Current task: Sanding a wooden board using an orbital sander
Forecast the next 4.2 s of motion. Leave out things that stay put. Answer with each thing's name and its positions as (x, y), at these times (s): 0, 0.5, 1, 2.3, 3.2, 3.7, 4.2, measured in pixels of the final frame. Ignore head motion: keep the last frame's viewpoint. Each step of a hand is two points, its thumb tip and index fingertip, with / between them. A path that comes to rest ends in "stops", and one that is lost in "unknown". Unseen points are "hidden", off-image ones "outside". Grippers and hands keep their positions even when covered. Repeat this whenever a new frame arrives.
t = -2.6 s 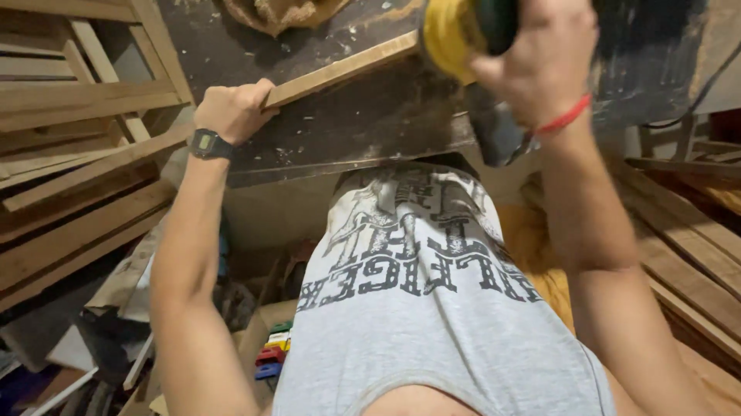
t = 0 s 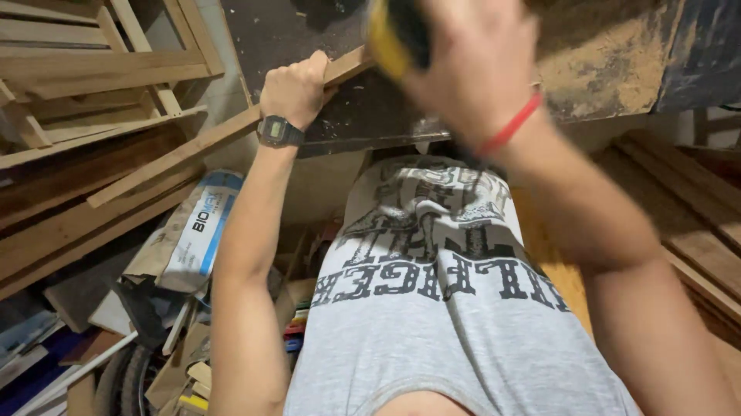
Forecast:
long wooden board: (324, 79) (331, 73) (321, 66) (346, 82) (338, 89) (346, 94) (346, 87)
yellow and black orbital sander: hidden (443, 24) hidden outside (434, 26) (393, 45) (381, 66)
left hand: (317, 76)/(314, 75) (334, 90)/(315, 73) (329, 88)/(311, 60) (343, 107)/(334, 76) (344, 114)/(328, 83) (336, 105)/(329, 82) (318, 92)/(327, 89)

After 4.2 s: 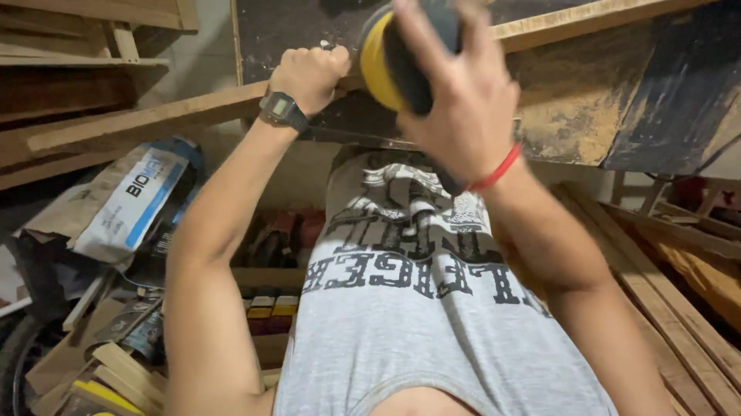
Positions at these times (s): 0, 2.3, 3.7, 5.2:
long wooden board: (347, 75) (323, 85) (307, 102) (432, 51)
yellow and black orbital sander: (411, 58) outside (653, 28) outside
left hand: (317, 73)/(329, 72) (318, 103)/(302, 83) (342, 93)/(331, 92) (489, 46)/(480, 16)
right hand: (417, 102)/(412, 14) (701, 44)/outside (656, 31)/outside outside

